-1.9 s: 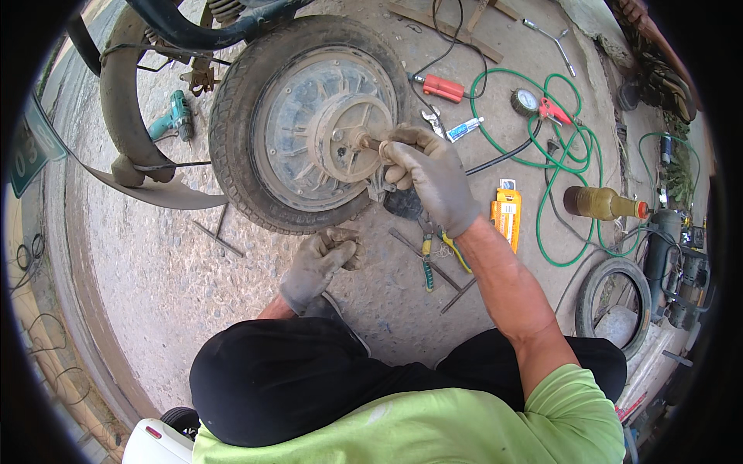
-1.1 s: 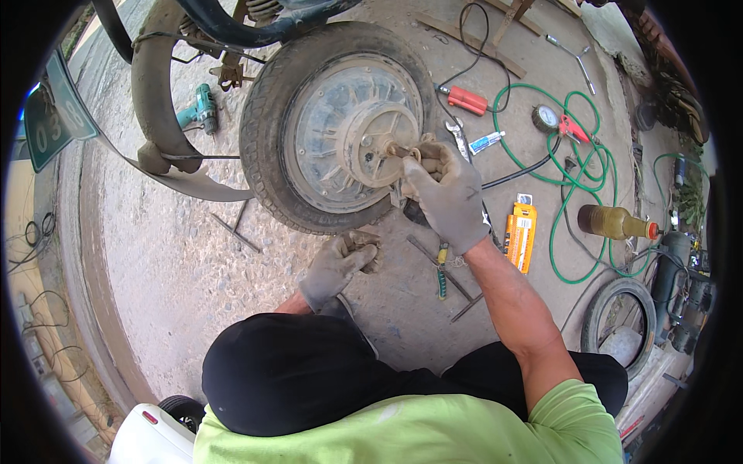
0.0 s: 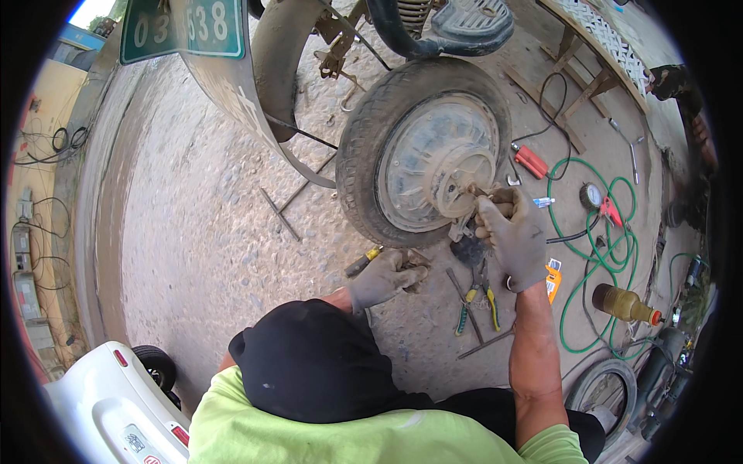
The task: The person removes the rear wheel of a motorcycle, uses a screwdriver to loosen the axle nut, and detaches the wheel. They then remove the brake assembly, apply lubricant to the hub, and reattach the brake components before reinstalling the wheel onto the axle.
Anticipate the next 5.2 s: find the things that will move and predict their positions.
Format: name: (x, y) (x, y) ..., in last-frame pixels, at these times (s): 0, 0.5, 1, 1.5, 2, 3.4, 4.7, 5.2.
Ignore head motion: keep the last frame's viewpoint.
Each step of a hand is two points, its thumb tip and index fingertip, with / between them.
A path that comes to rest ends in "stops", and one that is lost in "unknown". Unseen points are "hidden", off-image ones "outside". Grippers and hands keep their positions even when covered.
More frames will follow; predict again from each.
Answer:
right hand: (482, 200)/(488, 201) (484, 203)/(491, 194) (478, 205)/(484, 194) (477, 202)/(484, 194) (477, 205)/(485, 192) (473, 205)/(483, 190) (471, 207)/(482, 188) (458, 198)/(474, 179)

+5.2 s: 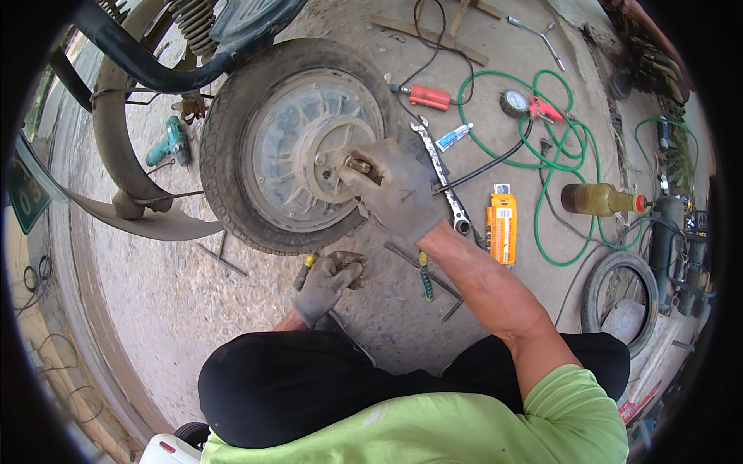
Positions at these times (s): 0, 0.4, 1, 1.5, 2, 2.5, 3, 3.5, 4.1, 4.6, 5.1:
rear wheel with hub motor: (300, 146) (300, 146) (301, 149) (308, 148) (386, 172) (389, 178) (387, 178) (387, 179) (353, 179) (359, 172) (358, 173)
dusty rear fender with wire stay: (113, 137) (113, 137) (113, 137) (113, 137) (113, 137) (133, 160) (140, 146) (154, 136) (137, 153) (154, 143) (117, 159)
left hand: (358, 266)/(363, 260) (360, 268)/(365, 262) (300, 258)/(304, 251) (243, 189)/(238, 163) (243, 189)/(261, 175) (235, 164)/(262, 143) (218, 114)/(234, 88) (271, 157)/(283, 142) (189, 204)/(204, 170) (226, 194)/(233, 177) (307, 221)/(304, 209)
right hand: (346, 178)/(355, 150) (351, 172)/(363, 153) (354, 161)/(372, 162) (371, 162)/(382, 163) (437, 192)/(441, 205) (437, 202)/(441, 209) (436, 203)/(442, 210) (437, 204)/(442, 210) (415, 205)/(428, 210) stops

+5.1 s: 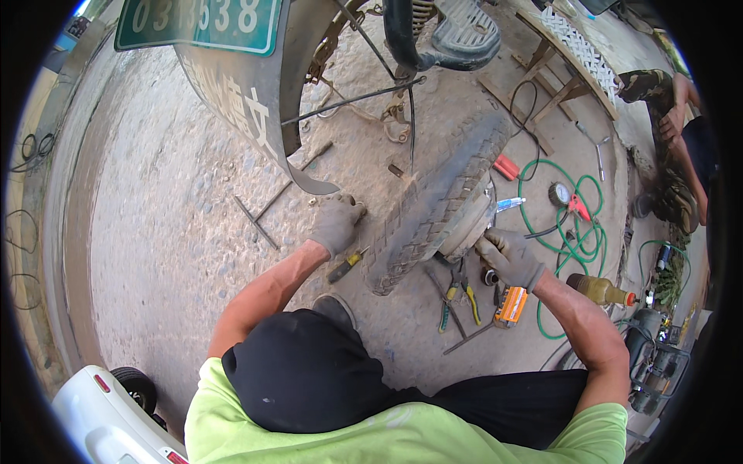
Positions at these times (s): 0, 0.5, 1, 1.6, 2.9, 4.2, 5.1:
rear wheel with hub motor: (439, 202) (450, 208) (450, 209) (445, 208) (398, 232) (405, 223) (386, 238)
small metal axle adjuster: (359, 209) (343, 205) (394, 178) hidden (369, 177) hidden hidden
rusty metal kickstand: (369, 116) (369, 116) (369, 116) (369, 116) (369, 116) (369, 116) (384, 118)
left hand: (359, 223)/(360, 211) (357, 215)/(354, 208) (398, 169)/(402, 176) (399, 163)/(405, 167) (357, 162)/(358, 172) (386, 155)/(384, 161) (379, 120)/(379, 123)
right hand: (479, 243)/(484, 254) (485, 249)/(487, 257) (486, 250)/(486, 255) (482, 240)/(479, 258) (423, 275)/(424, 277) (441, 313)/(421, 252) (449, 276)/(430, 205)

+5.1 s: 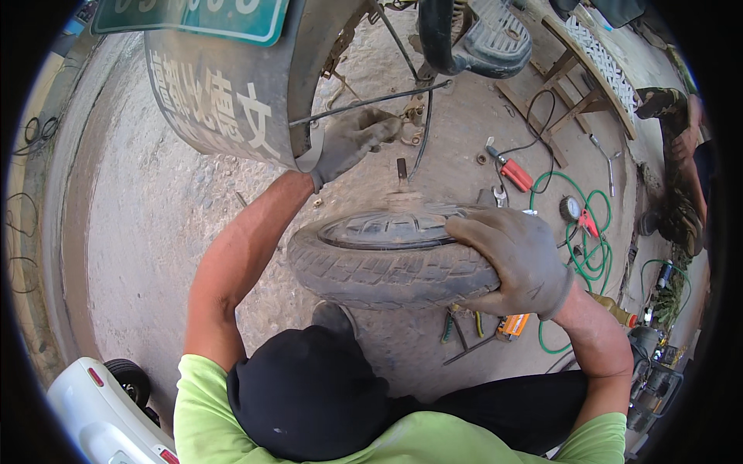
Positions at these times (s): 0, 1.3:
rusty metal kickstand: (401, 119) (409, 142)
left hand: (397, 122)/(395, 125) (428, 129)/(424, 141)

